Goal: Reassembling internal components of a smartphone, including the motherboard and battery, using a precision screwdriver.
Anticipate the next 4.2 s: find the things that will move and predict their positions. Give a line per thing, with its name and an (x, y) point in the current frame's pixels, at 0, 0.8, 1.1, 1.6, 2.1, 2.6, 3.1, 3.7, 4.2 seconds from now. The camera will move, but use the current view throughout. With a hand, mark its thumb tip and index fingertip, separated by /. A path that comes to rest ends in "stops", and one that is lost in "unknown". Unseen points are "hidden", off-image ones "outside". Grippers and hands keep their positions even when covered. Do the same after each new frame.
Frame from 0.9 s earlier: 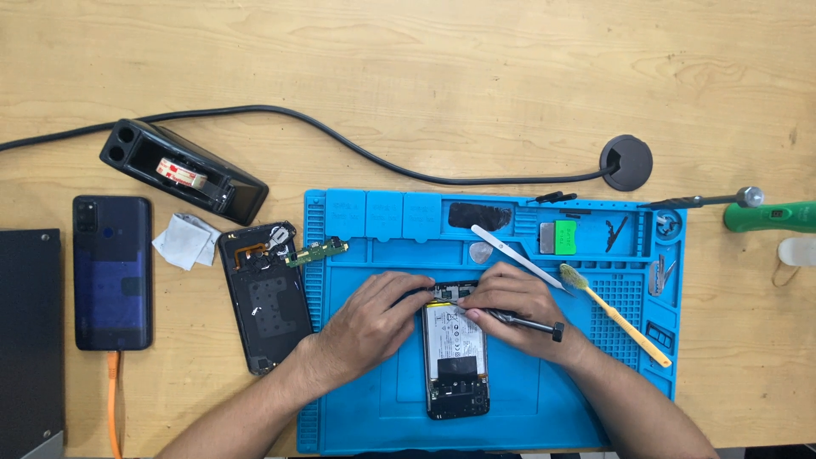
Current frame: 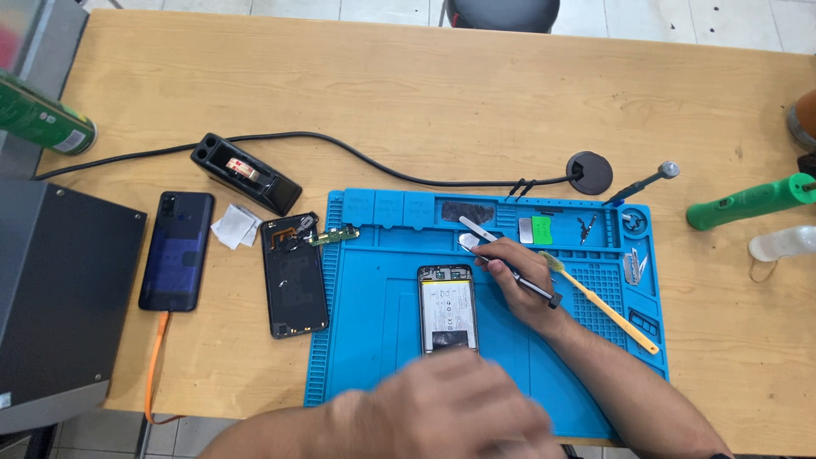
precision screwdriver: (516, 274) (521, 289) (512, 287) (489, 255) (484, 255) (468, 272) (475, 269) (494, 255) (504, 244)
small green circuit board: (334, 236) (334, 236) (333, 235) (430, 240) (437, 258) (432, 273) (436, 272) (451, 250) (460, 228)
right hand: (492, 258)/(472, 253) (511, 282)/(478, 258) (497, 283)/(475, 263) (466, 247)/(457, 234) (455, 259)/(455, 251) (446, 274)/(447, 270) (451, 269)/(447, 269) (467, 252)/(459, 249) (474, 236)/(469, 228)

